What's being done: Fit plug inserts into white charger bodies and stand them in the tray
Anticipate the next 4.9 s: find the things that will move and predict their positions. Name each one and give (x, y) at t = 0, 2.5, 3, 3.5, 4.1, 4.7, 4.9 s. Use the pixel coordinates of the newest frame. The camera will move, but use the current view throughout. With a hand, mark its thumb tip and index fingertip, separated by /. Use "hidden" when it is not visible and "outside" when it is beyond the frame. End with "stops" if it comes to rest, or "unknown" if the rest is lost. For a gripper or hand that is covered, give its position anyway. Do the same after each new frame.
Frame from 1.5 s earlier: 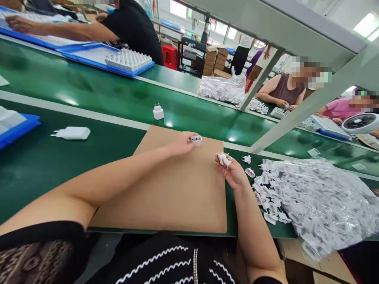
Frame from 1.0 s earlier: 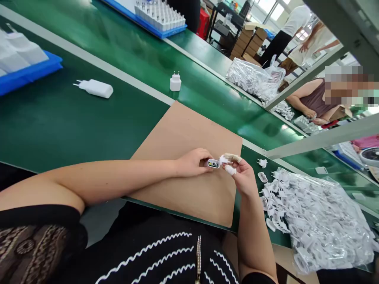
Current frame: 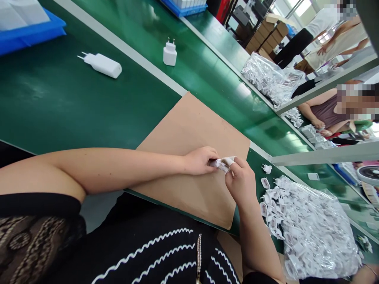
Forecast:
white charger body: (216, 163) (189, 66) stops
white charger with plug pins: (104, 65) (136, 46) (157, 31) (220, 64) stops
white plug insert: hidden hidden (246, 158) (238, 161) (239, 162) (232, 164) (233, 163)
left hand: (219, 170)/(218, 168) (149, 67)/(134, 26) (165, 39)/(151, 26) (209, 106)/(229, 86) (215, 148)/(221, 141) (281, 154)/(282, 144) (281, 154)/(280, 144)

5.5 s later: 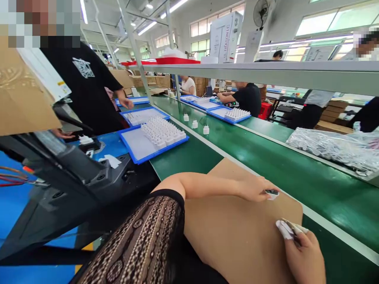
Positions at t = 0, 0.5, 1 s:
white charger body: (272, 193) (256, 214) (253, 211)
white plug insert: (283, 227) (268, 220) (257, 212)
left hand: (271, 196)/(280, 193) (257, 221)/(258, 217) (255, 220)/(255, 216)
right hand: (287, 233)/(284, 230) (270, 223)/(269, 214) (263, 217)/(257, 208)

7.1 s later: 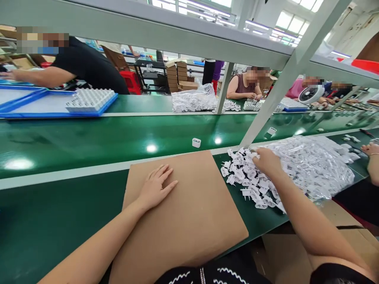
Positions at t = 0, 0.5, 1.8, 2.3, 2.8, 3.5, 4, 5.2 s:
white charger body: (196, 143) (196, 143) (175, 193) (179, 203) (181, 195) (167, 201) (168, 202) (183, 199)
white plug insert: (254, 155) (225, 150) hidden (202, 174) (196, 185) (188, 190) (190, 189) (191, 190)
left hand: (175, 181)/(173, 170) (177, 184)/(175, 171) (198, 182)/(191, 174) (198, 195)/(193, 188) (194, 198)/(191, 191) (193, 196)/(189, 197) (193, 197)/(191, 194) (194, 197)/(190, 193)
right hand: (254, 157)/(252, 153) (222, 151)/(221, 150) unknown

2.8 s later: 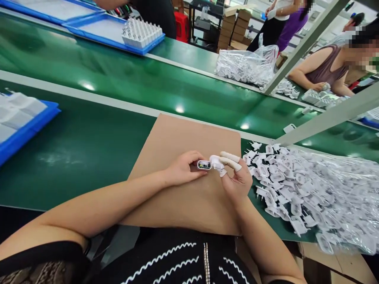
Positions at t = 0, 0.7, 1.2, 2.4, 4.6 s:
white charger body: (204, 165) (191, 163) (194, 164) (204, 163) (157, 88)
white plug insert: (215, 161) (205, 161) (207, 161) (208, 163) hidden
left hand: (207, 172)/(207, 165) (207, 170)/(202, 169) (207, 170)/(205, 167) (208, 171)/(205, 165) (155, 92)/(138, 74)
right hand: (219, 165)/(220, 158) (210, 163)/(204, 158) (210, 165)/(205, 161) (207, 166)/(204, 157) unknown

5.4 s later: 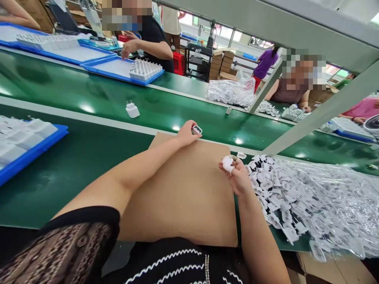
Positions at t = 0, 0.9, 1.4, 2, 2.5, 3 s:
white charger body: (197, 130) (195, 171) (197, 172) (196, 172) (197, 172) (197, 169)
white plug insert: (227, 162) (211, 169) (209, 168) (199, 170) (202, 171) (207, 166)
left hand: (199, 136)/(196, 127) (200, 178)/(203, 166) (200, 178)/(201, 171) (201, 177)/(201, 173) (204, 178)/(203, 173) (204, 175)/(207, 162)
right hand: (224, 165)/(228, 156) (209, 167)/(213, 165) (210, 172)/(211, 165) (207, 170)/(200, 165) (207, 171)/(200, 167) (210, 167)/(209, 165)

